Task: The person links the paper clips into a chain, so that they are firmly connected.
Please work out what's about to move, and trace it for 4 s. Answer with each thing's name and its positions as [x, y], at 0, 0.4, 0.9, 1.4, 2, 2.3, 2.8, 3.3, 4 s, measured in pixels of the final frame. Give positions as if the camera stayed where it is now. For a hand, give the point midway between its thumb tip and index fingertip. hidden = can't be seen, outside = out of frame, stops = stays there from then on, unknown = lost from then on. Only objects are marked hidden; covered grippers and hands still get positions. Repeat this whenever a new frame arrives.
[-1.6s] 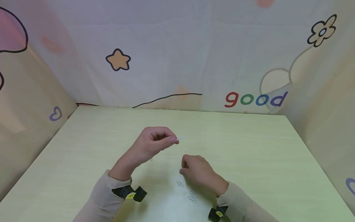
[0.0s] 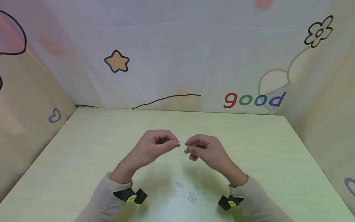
paper clip chain: hidden hidden [168, 145] [169, 146] [178, 148] [179, 164] [171, 171] [156, 165] [149, 159]
white paper clip: [186, 150] [188, 146] [188, 144] [192, 140] [194, 140] [195, 143] [190, 149] [180, 140] [173, 136]
left hand: [180, 143] [182, 146] [181, 147] [182, 147] [187, 149] [191, 151] [187, 151] [178, 144] [172, 139]
right hand: [188, 145] [191, 145] [192, 143] [197, 140] [198, 140] [198, 141] [195, 146] [193, 154] [196, 177]

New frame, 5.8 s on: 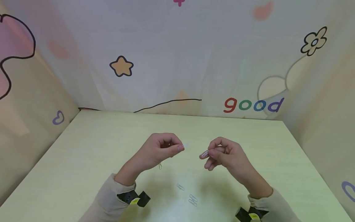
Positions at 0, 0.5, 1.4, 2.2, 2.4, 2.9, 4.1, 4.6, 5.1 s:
paper clip chain: [160, 165] [169, 147] [179, 150] [167, 173] [162, 166] [146, 156] stops
white paper clip: [205, 154] [193, 142] [199, 141] [193, 148] [186, 143] [162, 127] [165, 127] [166, 127] [167, 129]
left hand: [184, 147] [184, 144] [190, 150] [189, 151] [183, 146] [164, 131] [166, 131] stops
right hand: [209, 150] [197, 139] [204, 139] [198, 145] [197, 145] [182, 171] [184, 177] [187, 180] [185, 180]

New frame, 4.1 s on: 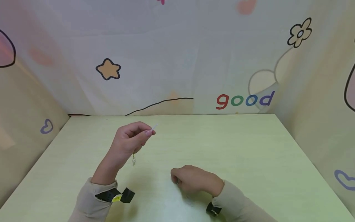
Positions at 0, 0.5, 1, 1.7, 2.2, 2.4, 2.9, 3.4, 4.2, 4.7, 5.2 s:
paper clip chain: [134, 158] [135, 158] [136, 159] [140, 162] [140, 162] [140, 160] [140, 161] [148, 140] [163, 150] [160, 147] [164, 172]
white paper clip: [154, 128] [155, 129] [156, 130] [159, 132] [160, 132] [160, 133] [161, 134] [167, 138] [178, 147] [175, 146] hidden
white paper clip: [177, 188] [177, 188] [177, 188] [177, 188] [177, 188] [177, 188] [180, 175] [183, 161] [183, 143] [183, 143] [181, 150]
left hand: [156, 132] [157, 133] [158, 134] [161, 135] [162, 136] [162, 136] [163, 137] [167, 140] [175, 149] [174, 147] [181, 154]
right hand: [179, 178] [182, 181] [181, 182] [182, 182] [181, 182] [181, 183] [186, 181] [187, 157] [186, 144] [189, 141] [187, 146]

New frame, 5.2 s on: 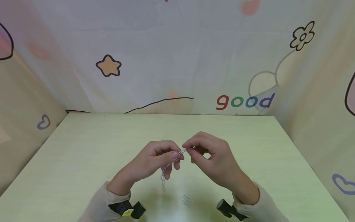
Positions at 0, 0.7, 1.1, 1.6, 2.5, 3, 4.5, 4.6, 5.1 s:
paper clip chain: [164, 173] [140, 169] [140, 170] [144, 172] [174, 162] [169, 158] [164, 186] [161, 181] [158, 177]
white paper clip: [183, 151] [165, 136] [167, 136] [172, 143] [191, 163] [188, 159] hidden hidden hidden
white paper clip: [187, 199] [187, 199] [187, 198] [191, 180] [199, 162] [197, 163] [191, 166] [190, 164] [181, 153]
left hand: [182, 154] [164, 140] [166, 141] [171, 146] [186, 164] [185, 159] [187, 164] [185, 162] [177, 153]
right hand: [187, 147] [189, 183] [188, 191] [193, 173] [200, 159] [200, 160] [198, 163] [196, 162] [186, 190]

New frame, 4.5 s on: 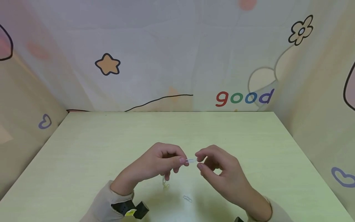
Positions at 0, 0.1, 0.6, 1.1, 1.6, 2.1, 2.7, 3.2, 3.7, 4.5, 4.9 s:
paper clip chain: [164, 181] [161, 177] [158, 173] [155, 173] [153, 171] [155, 172] [155, 171] [153, 171] [152, 172] [155, 172] [151, 172]
white paper clip: [190, 161] [189, 159] [181, 148] [178, 145] [178, 146] [179, 147] [179, 146] [177, 145] [177, 144] [179, 146] [180, 146]
white paper clip: [187, 199] [187, 199] [187, 199] hidden hidden hidden hidden hidden hidden [199, 182] [204, 163]
left hand: [186, 160] [185, 158] [177, 149] [175, 146] [176, 147] [176, 148] [175, 147] [173, 145] [174, 145] [175, 146] [177, 147]
right hand: [197, 159] [196, 158] [187, 186] [190, 194] [195, 193] [197, 188] [198, 185] [201, 180] [201, 182] [205, 180] [205, 159]

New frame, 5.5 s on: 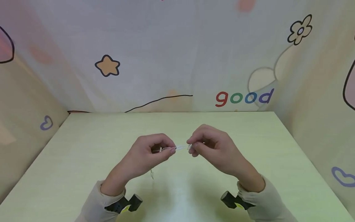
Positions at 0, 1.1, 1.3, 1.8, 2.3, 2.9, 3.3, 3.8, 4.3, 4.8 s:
paper clip chain: [151, 172] [152, 175] [151, 176] [153, 176] [156, 176] [155, 174] [167, 171] [160, 183] [140, 169] [137, 165]
white paper clip: [190, 147] [189, 151] [190, 151] [186, 155] [185, 158] [191, 151] [187, 156] [186, 159] [163, 138] [158, 132]
left hand: [176, 149] [178, 151] [178, 151] [178, 150] [181, 148] [177, 152] [184, 157] [181, 160] [165, 140] [158, 135]
right hand: [192, 143] [188, 145] [189, 144] [185, 145] [185, 142] [193, 139] [188, 143] [187, 145] [192, 155] [186, 209]

